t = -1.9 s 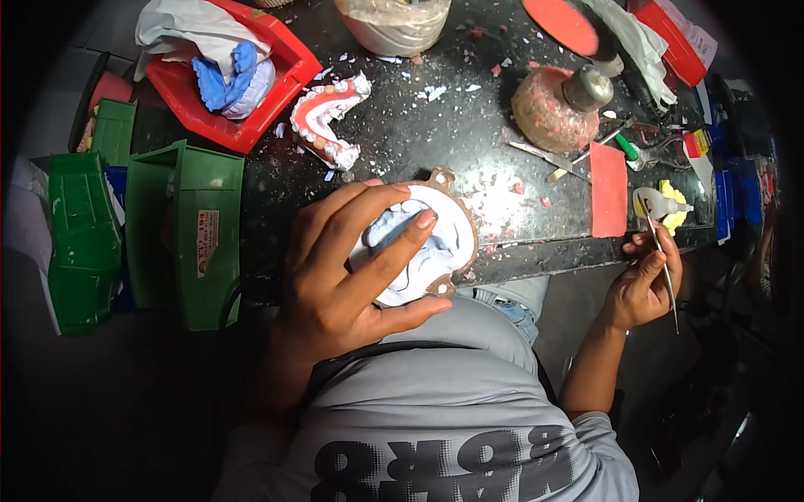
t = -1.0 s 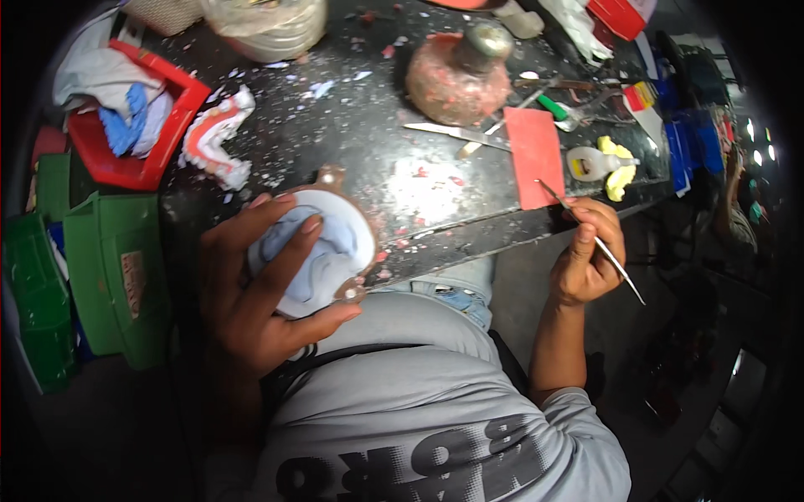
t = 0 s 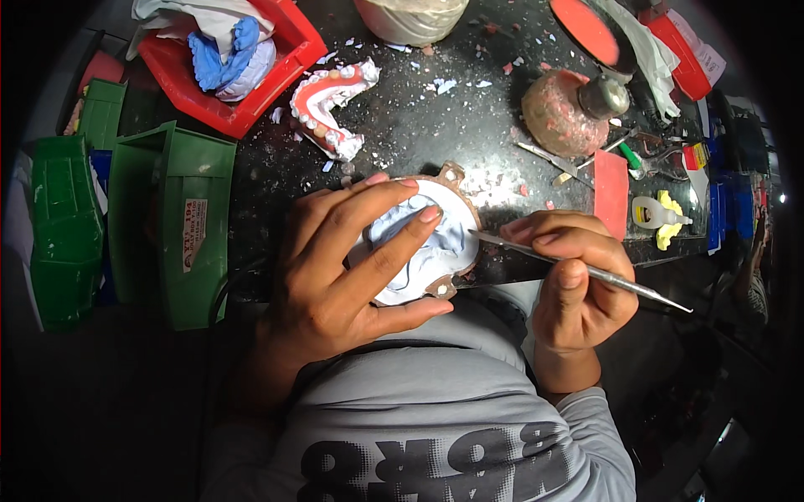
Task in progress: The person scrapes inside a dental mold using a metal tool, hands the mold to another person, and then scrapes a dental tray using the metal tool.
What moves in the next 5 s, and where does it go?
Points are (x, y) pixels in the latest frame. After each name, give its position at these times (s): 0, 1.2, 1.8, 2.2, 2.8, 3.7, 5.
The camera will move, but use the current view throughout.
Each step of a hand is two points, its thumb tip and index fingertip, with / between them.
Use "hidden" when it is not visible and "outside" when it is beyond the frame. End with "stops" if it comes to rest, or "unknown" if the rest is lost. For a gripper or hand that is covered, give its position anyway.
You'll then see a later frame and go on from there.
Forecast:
double-ended metal carving tool: (584, 269) (636, 285) (602, 261) (575, 253) (602, 255) (518, 200) (506, 157)
right hand: (556, 259)/(547, 234) (631, 263)/(629, 248) (566, 250)/(559, 227) (508, 247)/(518, 221) (562, 241)/(562, 220) (517, 226)/(551, 231) (481, 233)/(457, 203)

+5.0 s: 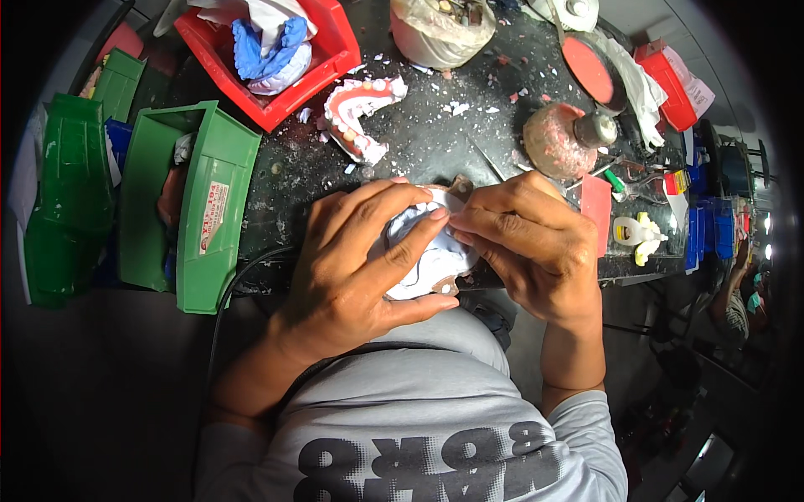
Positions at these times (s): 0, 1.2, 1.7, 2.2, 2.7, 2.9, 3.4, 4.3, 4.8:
round metal flask with plaster dental mold: (427, 245) (443, 244) (457, 254) (453, 255) (451, 255) (461, 288) (480, 381) (559, 414) (562, 420)
left hand: (434, 297)/(443, 213) (448, 279)/(435, 191) (471, 275)/(469, 201) (457, 274)/(484, 244) (450, 289)/(434, 176) (462, 331)/(410, 182) (483, 418)/(423, 312) (549, 421)/(559, 421) (547, 428)/(563, 432)
right hand: (480, 241)/(464, 211) (487, 250)/(499, 223) (489, 254)/(507, 220) (487, 251)/(496, 224) (488, 251)/(502, 225) (527, 272)/(537, 218) (543, 366)/(503, 344) (559, 432)/(568, 410) (562, 436)/(573, 418)

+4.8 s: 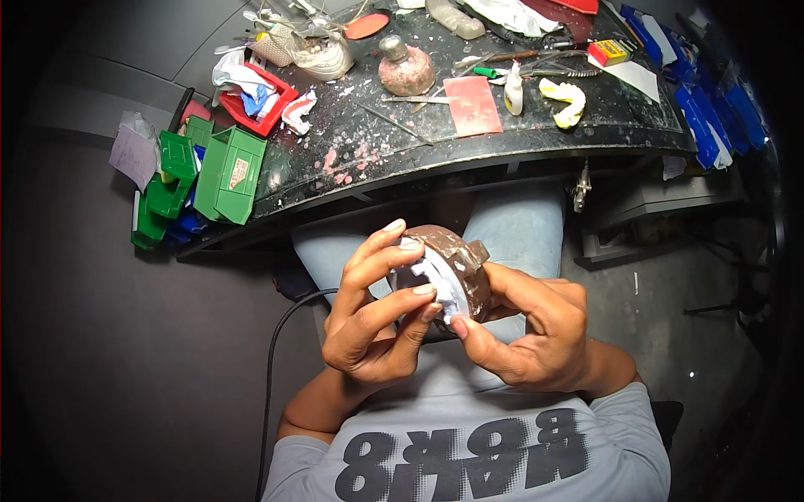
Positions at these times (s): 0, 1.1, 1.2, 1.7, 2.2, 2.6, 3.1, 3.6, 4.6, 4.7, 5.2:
round metal flask with plaster dental mold: (438, 276) (423, 279) (425, 279) (386, 302) (366, 316) (363, 323) (356, 324) (346, 341) (349, 299) (350, 298) (355, 273)
left hand: (439, 300)/(430, 283) (427, 304)/(399, 270) (412, 311)/(381, 272) (314, 337)/(367, 220) (323, 345)/(354, 239) (342, 367)/(347, 247) (326, 365)/(337, 248) (312, 383)/(328, 264) (268, 295)/(334, 228) (269, 293)/(332, 228) (285, 263)/(337, 216)
right hand: (462, 315)/(466, 282) (465, 305)/(458, 269) (471, 298)/(456, 264) (444, 319)/(435, 306) (431, 310)/(428, 290) (430, 308)/(426, 295) (422, 310)/(421, 292) (422, 330)/(414, 313) (427, 337)/(419, 305) (427, 336)/(419, 304) (475, 245)/(473, 221)

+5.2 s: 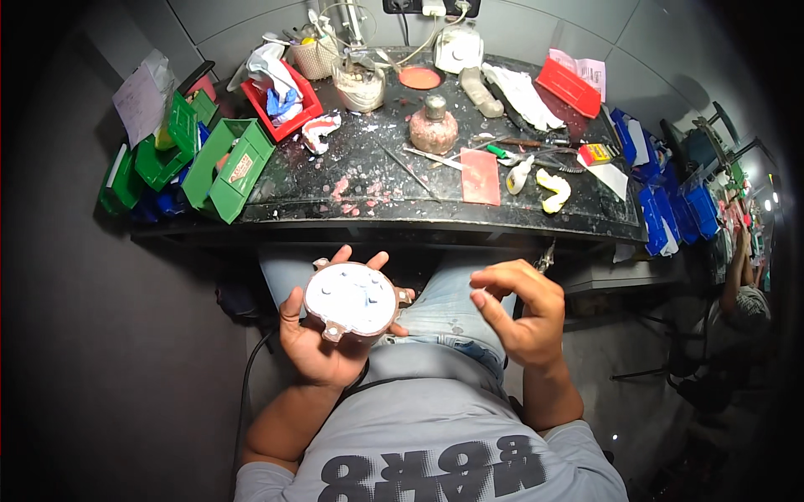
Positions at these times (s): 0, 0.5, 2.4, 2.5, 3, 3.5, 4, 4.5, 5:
round metal flask with plaster dental mold: (352, 300) (352, 312) (378, 358) (379, 359) (383, 359) (384, 355) (383, 356) (382, 373) (383, 367)
double-ended metal carving tool: (410, 171) (410, 171) (432, 364) (431, 369) (435, 370) (436, 369) (438, 372) (435, 385) (434, 382)
left hand: (282, 274)/(345, 242) (265, 277)/(350, 245) (318, 286)/(395, 314) (319, 286)/(397, 313) (332, 284)/(402, 319) (338, 284)/(401, 318) (331, 285)/(401, 316) (306, 302)/(392, 326) (321, 293)/(403, 313)
right hand: (473, 293)/(478, 273) (443, 187)/(447, 184) (418, 366)/(410, 349) (418, 368)/(411, 353) (420, 364)/(411, 350) (420, 361)/(413, 342) (422, 361)/(413, 343) (425, 383)/(415, 364) (422, 372)/(413, 348)

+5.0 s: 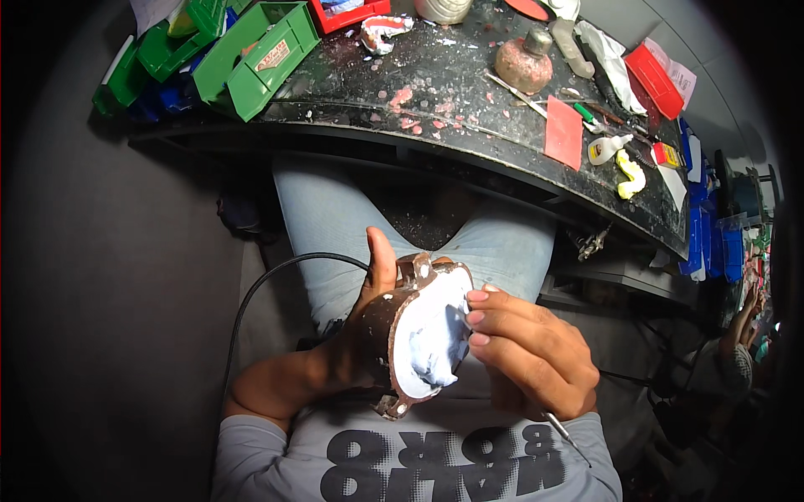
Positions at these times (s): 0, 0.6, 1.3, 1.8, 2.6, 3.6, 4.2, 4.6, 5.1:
double-ended metal carving tool: (525, 392) (529, 384) (553, 381) (543, 384) (543, 379) (549, 372) (550, 367) (548, 368) (635, 303)
left hand: (354, 225)/(461, 272) (353, 229)/(452, 266) (337, 225)/(451, 282) (347, 230)/(460, 281) (349, 226)/(452, 286) (327, 272)/(455, 278) (323, 260)/(454, 277) (328, 249)/(453, 277) (300, 254)/(473, 302)
right hand: (480, 356)/(480, 327) (479, 346)/(480, 322) (487, 362)/(488, 336) (484, 373)/(483, 347) (478, 364)/(481, 343) (466, 341)/(478, 328) (464, 341)/(476, 326) (461, 343)/(475, 331) (611, 332)/(595, 307)

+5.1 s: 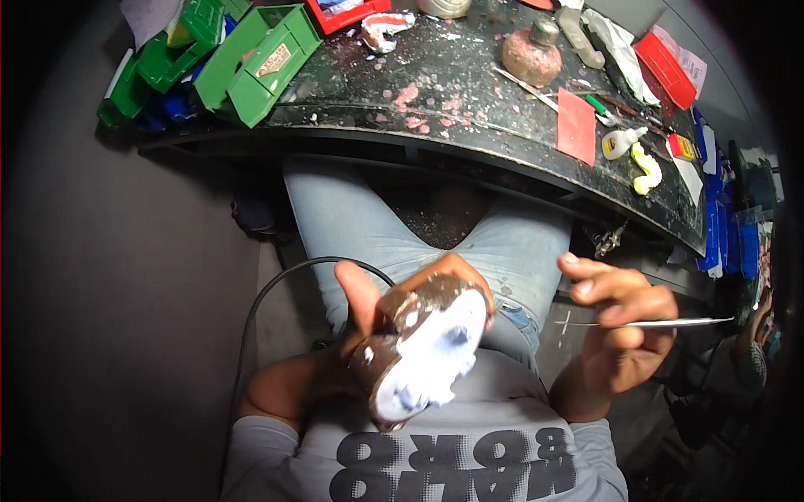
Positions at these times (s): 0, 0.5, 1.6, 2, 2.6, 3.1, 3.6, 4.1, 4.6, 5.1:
round metal flask with plaster dental mold: (425, 349) (393, 353) (397, 282) (409, 282) (683, 325) (727, 324) (742, 332) (737, 337) (747, 315) (744, 311)
double-ended metal carving tool: (643, 324) (627, 351) (484, 110) (484, 110) hidden hidden hidden hidden hidden hidden
left hand: (301, 263)/(482, 307) (328, 222)/(491, 339) (374, 200)/(484, 287) (373, 201)/(470, 240) (457, 170)/(521, 220) (341, 37)/(372, 56) (350, 23)/(362, 38) (372, 26)/(382, 40) (358, 33)/(369, 45) (346, 42)/(355, 55)
right hand: (622, 340)/(607, 312) (603, 387)/(588, 328) (511, 120)/(521, 123) (428, 380)/(471, 211) (652, 346)/(714, 297) (726, 313)/(732, 338) (745, 320)/(738, 348) (744, 333)/(732, 340) (750, 310)/(745, 327) (750, 299)/(743, 320)

